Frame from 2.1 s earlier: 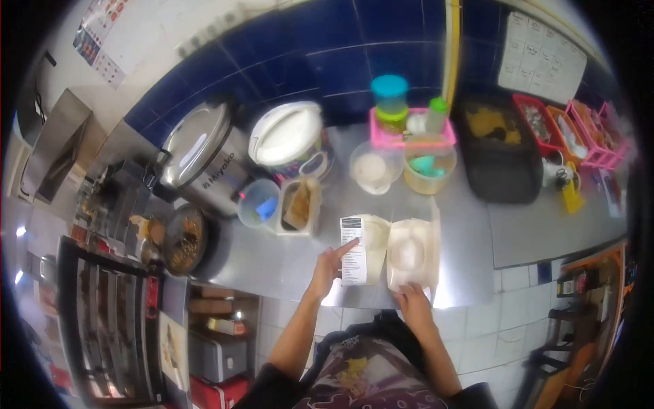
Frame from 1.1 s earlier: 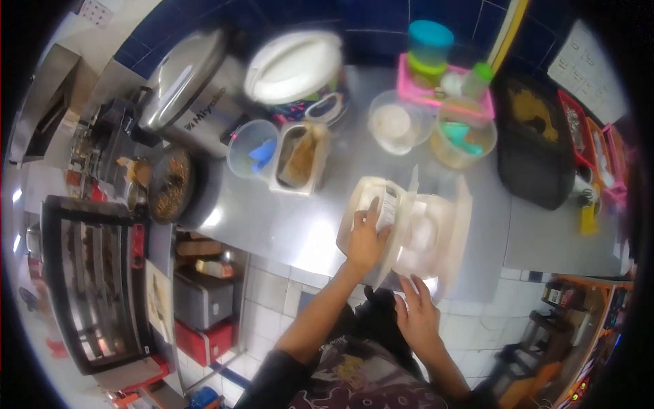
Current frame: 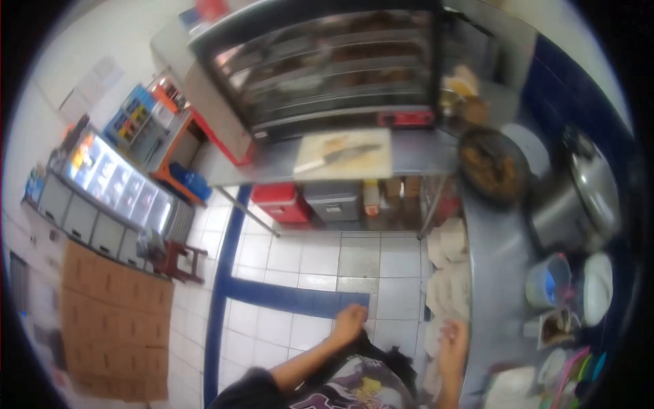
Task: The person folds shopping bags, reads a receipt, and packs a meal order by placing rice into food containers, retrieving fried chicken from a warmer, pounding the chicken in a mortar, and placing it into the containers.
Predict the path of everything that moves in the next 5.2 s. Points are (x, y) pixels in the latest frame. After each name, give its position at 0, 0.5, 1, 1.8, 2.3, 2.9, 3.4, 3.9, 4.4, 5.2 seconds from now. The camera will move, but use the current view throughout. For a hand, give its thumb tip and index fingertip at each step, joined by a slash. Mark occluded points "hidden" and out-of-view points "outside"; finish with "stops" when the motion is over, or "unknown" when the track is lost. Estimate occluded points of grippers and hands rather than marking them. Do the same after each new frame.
sliding glass warmer door: (380, 66) (380, 66) (380, 66) (380, 66) (380, 66) (380, 66) (381, 68) (316, 63) (290, 65) (290, 65)
metal tray of fried chicken: hidden hidden hidden hidden hidden hidden hidden (376, 54) (365, 65) (374, 78)
left hand: (363, 310)/(362, 312) (232, 231)/(234, 232) (304, 162)/(300, 156) (318, 134)/(317, 126) (311, 132)/(313, 132) (305, 132)/(307, 135) (298, 134)/(301, 142) (334, 133)/(336, 142) (343, 126)/(345, 133) (348, 105)/(350, 112)
right hand: (448, 330)/(448, 324) (396, 176)/(394, 173) (356, 141)/(363, 144) (346, 115)/(347, 117) (336, 130)/(329, 132) (356, 103)/(363, 107) (425, 63)/(436, 66) (346, 62)/(349, 57) (397, 63)/(397, 52) (370, 103)/(374, 95)

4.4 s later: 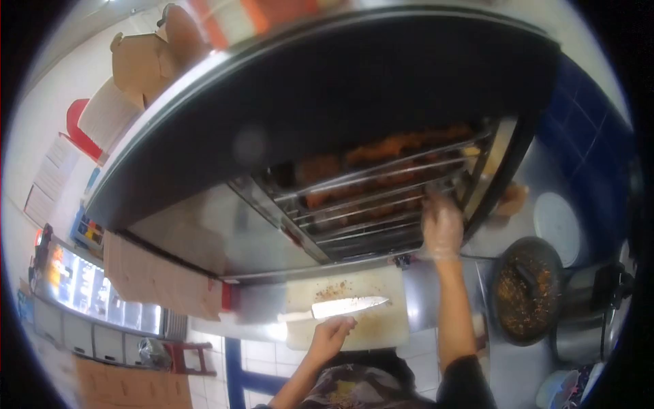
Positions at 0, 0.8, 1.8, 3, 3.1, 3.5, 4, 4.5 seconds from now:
metal tray of fried chicken: (378, 227) (390, 228) (394, 260) (395, 265) (395, 262) stops
fried chicken piece: hidden (398, 239) (370, 261) (544, 278) (535, 273) (538, 290) stops
fried chicken piece: hidden hidden (401, 217) (401, 217) (401, 217) (403, 223) (409, 253) (399, 222)
left hand: (350, 322)/(353, 323) (351, 279)/(355, 284) (364, 305)/(360, 304) stops
right hand: (430, 205)/(433, 185) (387, 281)/(390, 261) (370, 281)/(369, 254) (532, 285)/(547, 286) (526, 253)/(540, 249) (398, 228)/(401, 206) (406, 225)/(419, 205) (370, 233)/(395, 213)

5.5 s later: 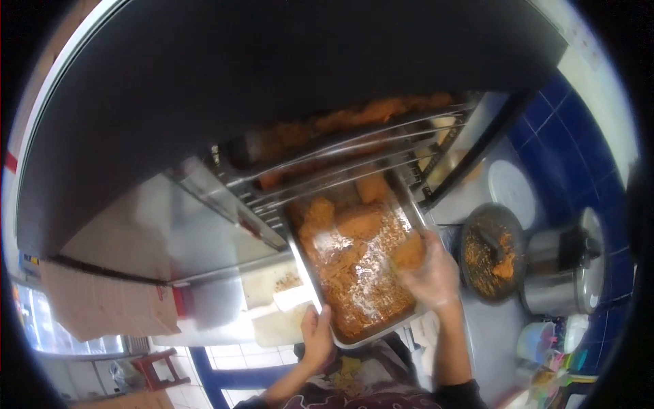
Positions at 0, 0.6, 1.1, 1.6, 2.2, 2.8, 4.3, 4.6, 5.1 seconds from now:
metal tray of fried chicken: (360, 258) (349, 202) (338, 199) (338, 199) (338, 199) (338, 199) (341, 211) (351, 216) (360, 229)
fried chicken piece: (409, 254) (503, 280) stops
dark stone pestle: (493, 245) (493, 245) (493, 245) (500, 255) (493, 240) hidden hidden (487, 266) (490, 266)
left hand: (329, 309)/(329, 308) (349, 255)/(348, 254) (477, 265)/(474, 261) (499, 263)/(499, 248) (507, 236)/(496, 232) (491, 260)/(493, 250) (492, 279)/(487, 268) stops
right hand: (402, 270)/(430, 230) (513, 287)/(525, 278) (516, 304)/(518, 299) (523, 285)/(527, 275) (520, 276)/(520, 268) (354, 216)/(335, 203) (403, 233)/(399, 208) (399, 262)/(391, 246) (360, 302)/(356, 277)

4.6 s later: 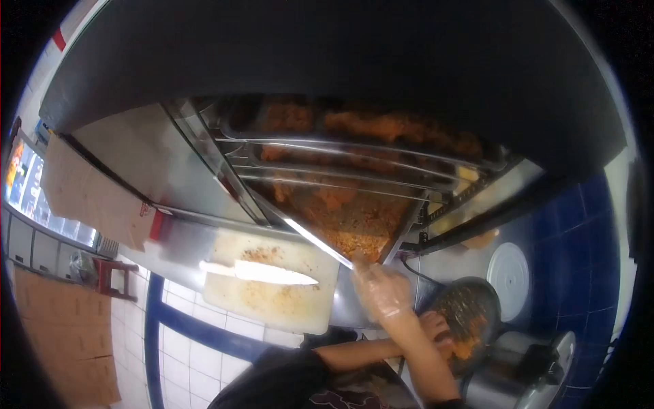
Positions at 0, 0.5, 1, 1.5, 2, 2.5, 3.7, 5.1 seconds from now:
metal tray of fried chicken: (342, 215) (343, 228) (350, 221) stops
fried chicken piece: (476, 326) (476, 326) (476, 326) (476, 326) (476, 326) (476, 326) (476, 326) outside
dark stone pestle: (450, 327) (451, 329) (459, 306) (500, 347) (490, 347) (489, 336) (465, 319) (453, 317)
left hand: (448, 341)/(447, 328) (450, 340)/(447, 327) (478, 311)/(470, 313) (524, 346)/(516, 351) (510, 354)/(506, 355) (510, 349)/(507, 346) (487, 337)/(483, 336) (486, 325)/(485, 311)
right hand: (363, 276)/(363, 258) (307, 293)/(314, 268) (464, 361)/(464, 359) (476, 368)/(483, 365) (475, 370)/(491, 367) (470, 367)/(485, 363) (467, 367)/(478, 362) outside

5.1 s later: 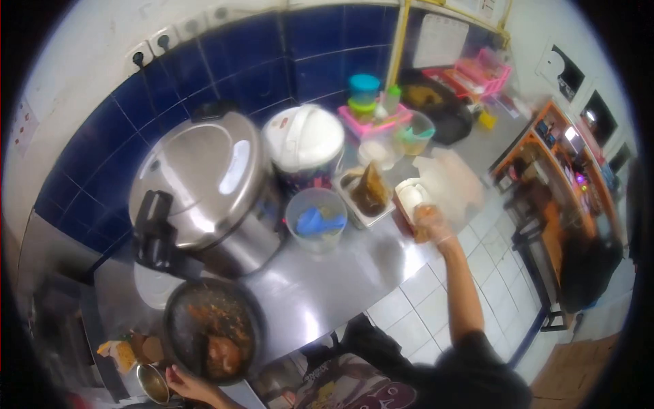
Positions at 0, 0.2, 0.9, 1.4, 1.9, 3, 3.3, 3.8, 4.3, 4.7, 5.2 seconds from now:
fried chicken piece: (224, 355) (224, 355) (221, 361) (223, 344) (230, 334) (457, 204) (452, 206) hidden hidden hidden hidden
left hand: (173, 368)/(168, 368) (223, 344)/(218, 342) (315, 388)/(311, 384) outside outside (420, 269)/(418, 271) (417, 275)/(415, 277) (386, 374)/(372, 372) outside outside outside
right hand: (412, 223)/(415, 215) (424, 202)/(434, 194) (229, 369)/(200, 361) (221, 364)/(210, 352) (210, 356)/(203, 331) (469, 204)/(464, 190) (461, 199)/(458, 198) (453, 229)/(434, 222) outside outside outside

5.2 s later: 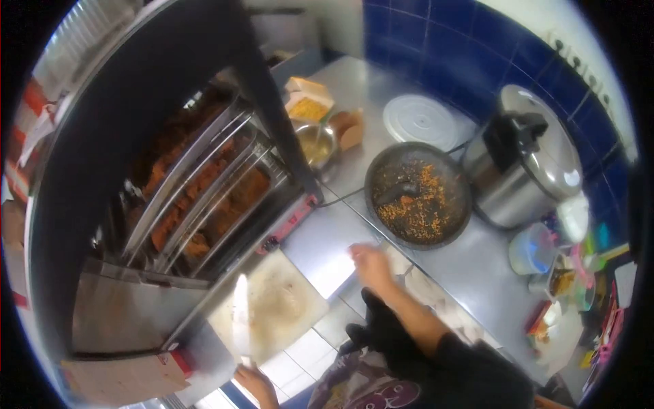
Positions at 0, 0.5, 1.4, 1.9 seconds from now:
white-handled kitchen knife: (241, 322) (276, 310) (264, 318) (264, 318)
left hand: (254, 367)/(242, 365) (268, 346)/(258, 341) (359, 312)/(355, 318) outside
right hand: (356, 257)/(351, 252) (412, 204)/(409, 198) (380, 276)/(363, 274) (214, 342)/(218, 338)

